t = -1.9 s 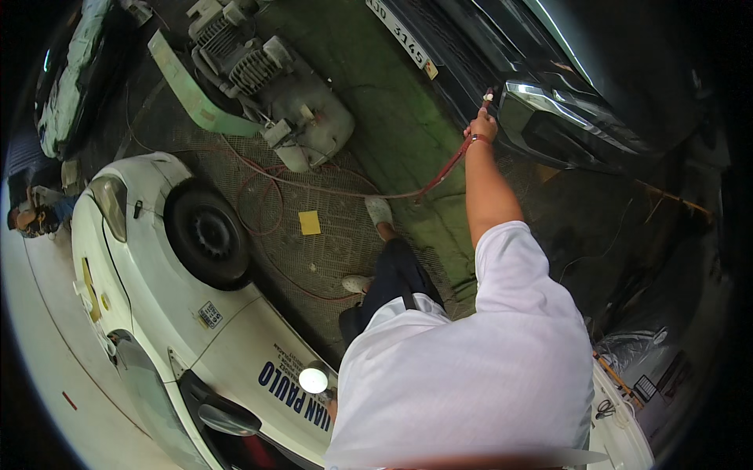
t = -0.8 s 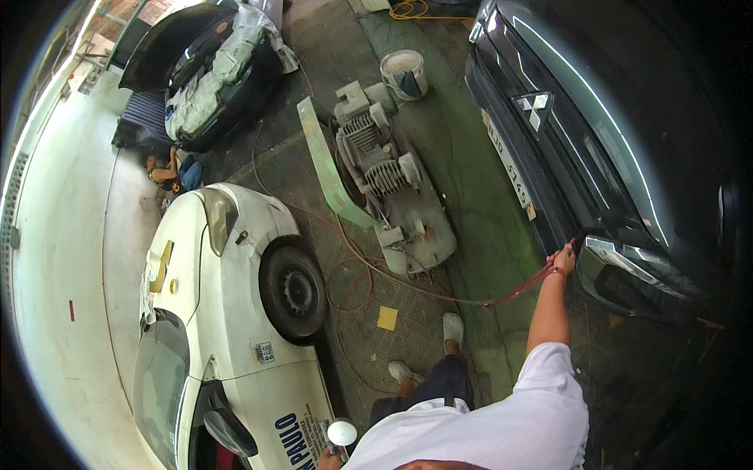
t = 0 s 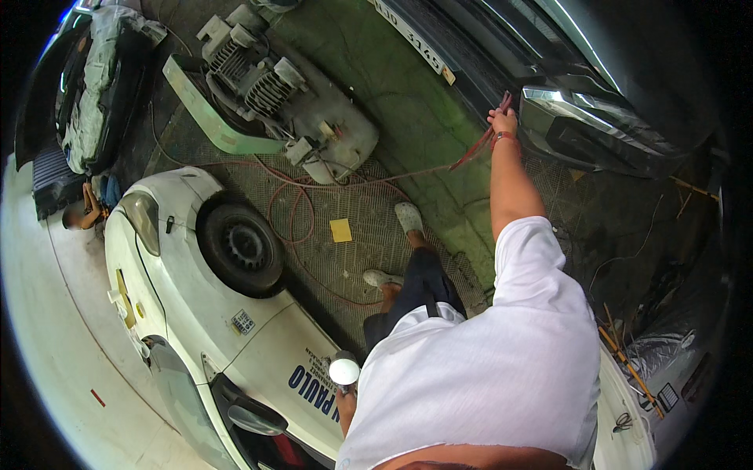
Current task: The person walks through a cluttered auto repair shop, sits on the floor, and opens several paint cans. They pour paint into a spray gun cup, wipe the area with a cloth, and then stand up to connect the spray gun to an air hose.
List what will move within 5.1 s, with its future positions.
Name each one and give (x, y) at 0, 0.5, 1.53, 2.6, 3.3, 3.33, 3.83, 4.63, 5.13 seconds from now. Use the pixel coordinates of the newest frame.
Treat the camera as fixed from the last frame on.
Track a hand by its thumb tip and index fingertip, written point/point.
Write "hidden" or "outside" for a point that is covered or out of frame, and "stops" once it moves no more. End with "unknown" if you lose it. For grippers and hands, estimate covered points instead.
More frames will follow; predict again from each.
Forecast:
metal spray gun with cup: (335, 372) (327, 371) (331, 366) (333, 369) (341, 371) (341, 371) (335, 366) (362, 367) (412, 377)
round metal spray cup lid: (344, 371) (340, 373) (344, 365) (347, 368) (354, 370) (354, 370) (351, 364) (378, 358) (405, 362)
red air hose: (454, 166) (432, 184) (453, 161) (435, 186) (452, 151) (453, 152) (457, 154) (307, 215) (307, 215)
left hand: (351, 383)/(350, 381) (344, 385)/(340, 381) (347, 377)/(342, 374) (346, 380)/(341, 376) (354, 383)/(350, 378) (353, 383)/(349, 378) (347, 377)/(342, 372) (371, 379)/(370, 379) (423, 379)/(424, 378)
right hand: (497, 106)/(498, 105) (496, 96)/(504, 102) (504, 99)/(507, 105) (502, 107)/(505, 111) (506, 92)/(511, 100) (505, 92)/(511, 101) (503, 95)/(509, 105) (487, 121)/(513, 130) (361, 258)/(357, 241)

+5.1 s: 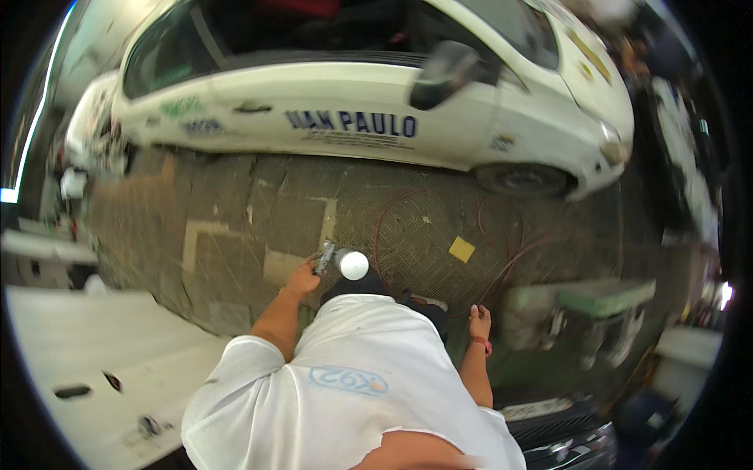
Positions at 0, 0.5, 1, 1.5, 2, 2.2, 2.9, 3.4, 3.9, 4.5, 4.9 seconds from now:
metal spray gun with cup: (331, 258) (262, 301) (253, 293) (222, 254) (165, 239) (151, 233) (134, 217) (106, 222) (104, 211) (90, 221) (87, 215)
round metal spray cup lid: (354, 266) (260, 284) (244, 279) (213, 254) (160, 236) (147, 231) (118, 223) (105, 219) (97, 219) (90, 219) (86, 215)
left hand: (324, 272)/(318, 266) (268, 310)/(270, 320) (256, 295)/(266, 306) (223, 253)/(234, 260) (165, 238)/(173, 245) (150, 232)/(156, 241) (132, 214)/(136, 218) (105, 220)/(108, 225) (103, 209)/(105, 210) (90, 220)/(91, 222) (87, 212)/(88, 213)
right hand: (473, 307)/(479, 307) (440, 273)/(449, 270) (356, 174)/(369, 174) (202, 149)/(207, 145) (175, 151)/(181, 149) (169, 152)/(175, 150) (130, 159)/(134, 156) (132, 160)/(137, 157) (100, 169)/(103, 167) (108, 172)/(111, 170) (94, 178)/(96, 176)

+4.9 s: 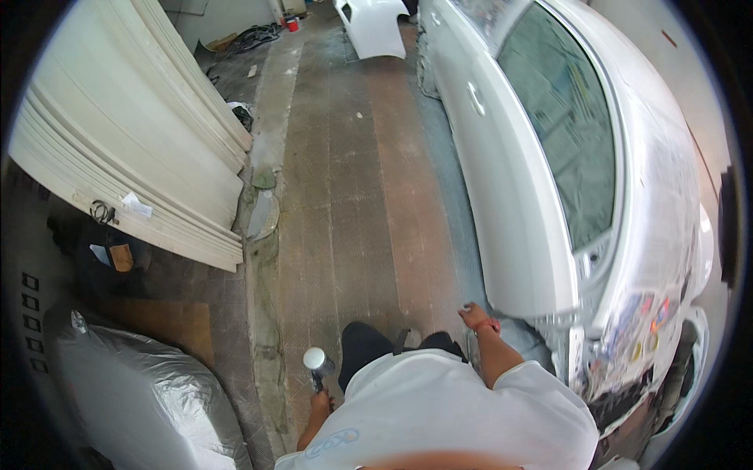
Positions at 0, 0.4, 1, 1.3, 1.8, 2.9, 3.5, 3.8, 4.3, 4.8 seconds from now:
metal spray gun with cup: (318, 374) (306, 311) (267, 151) (274, 129) (262, 90) (276, 40) (283, 14) (291, 12) (298, 3) outside
round metal spray cup lid: (314, 357) (301, 296) (267, 143) (273, 123) (263, 86) hidden (284, 12) (292, 12) (301, 2) outside
left hand: (329, 389)/(328, 392) (316, 315)/(316, 322) (269, 155)/(271, 162) (279, 131)/(279, 137) (263, 91)/(263, 94) (275, 39)/(274, 42) (282, 14)/(282, 15) (290, 11)/(289, 13) (296, 2)/(295, 4) outside
right hand: (459, 311)/(466, 308) (407, 217)/(417, 214) (403, 157)/(411, 160) (365, 75)/(371, 77) (337, 62)/(344, 64) (329, 25)/(334, 28) (326, 6)/(328, 10) outside (336, 2)/(339, 4) outside

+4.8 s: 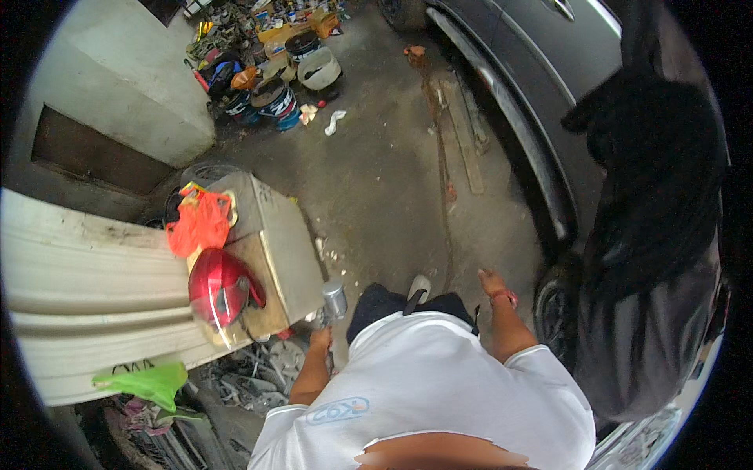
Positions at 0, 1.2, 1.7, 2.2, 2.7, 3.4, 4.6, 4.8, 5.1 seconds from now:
metal spray gun with cup: (328, 313) (315, 75) (318, 55) (305, 15) (320, 0) outside outside outside outside
round metal spray cup lid: (332, 288) (314, 63) (311, 29) (310, 8) outside outside outside outside outside
left hand: (329, 325)/(332, 334) (317, 77)/(316, 84) (320, 56)/(320, 60) (306, 16)/(305, 20) outside/(321, 2) outside outside outside outside
right hand: (479, 275)/(483, 273) (428, 61)/(432, 65) (403, 23)/(409, 25) (387, 5)/(391, 7) outside outside outside outside outside

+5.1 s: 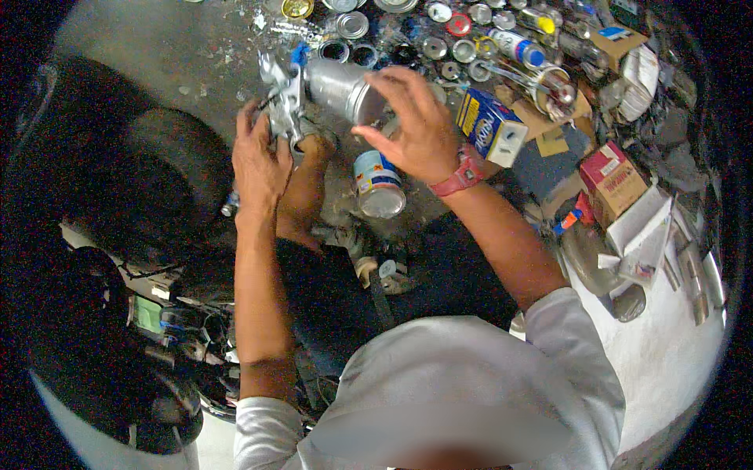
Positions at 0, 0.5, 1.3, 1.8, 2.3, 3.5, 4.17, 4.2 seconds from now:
metal spray gun with cup: (296, 90) (266, 15) (278, 80) (291, 89) (293, 89) (282, 86) (292, 85) (292, 81)
round metal spray cup lid: (371, 98) (370, 52) (482, 34) (443, 42) stops
small open can of black paint: (404, 55) (404, 55) (404, 55) (404, 55) (404, 55) (407, 58) (414, 87) (416, 88)
left hand: (277, 135)/(269, 111) (237, 57)/(226, 39) (293, 98)/(287, 99) (301, 104)/(298, 110) (301, 108)/(294, 108) (301, 100)/(279, 109) (310, 95)/(276, 106) (310, 94)/(276, 104)
right hand: (364, 130)/(371, 80) (367, 49)/(381, 3) (461, 21)/(510, 27) (427, 44)/(461, 33) (430, 53)/(458, 38) (394, 64)/(418, 43) (405, 90)/(428, 68) (406, 92)/(431, 71)

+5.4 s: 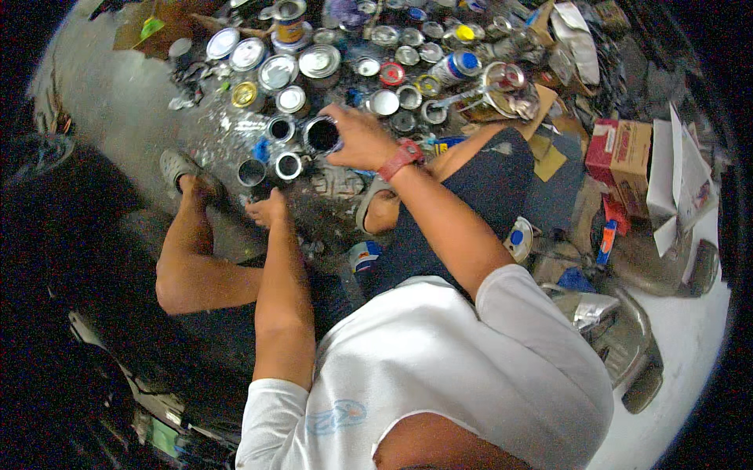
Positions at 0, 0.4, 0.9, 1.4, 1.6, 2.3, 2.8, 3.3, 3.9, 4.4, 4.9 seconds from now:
metal spray gun with cup: (253, 183) (250, 185) (250, 184) (253, 183) (254, 182) (259, 187) (263, 188) (269, 193) stops
small open can of black paint: (322, 135) (316, 142) (319, 138) (357, 99) (366, 94) (361, 100) (353, 103) (343, 105) (346, 113) (339, 112) (339, 112)
left hand: (275, 187)/(244, 204) (271, 192)/(240, 205) (270, 190)/(237, 202) (275, 190)/(245, 206) (275, 192)/(249, 207) (271, 202)/(251, 209) (274, 201)/(254, 213) (148, 301)/(112, 282) (175, 285)/(154, 272) (195, 289)/(177, 268) (161, 255)/(149, 241)
right hand: (329, 158)/(326, 118) (322, 162)/(321, 123) (323, 159)/(324, 119) (347, 116)/(369, 85) (350, 108)/(376, 78) (345, 112)/(369, 83) (341, 116)/(365, 86) (331, 116)/(357, 92) (337, 124)/(356, 99) (279, 127)/(280, 103) (269, 176)/(285, 174)

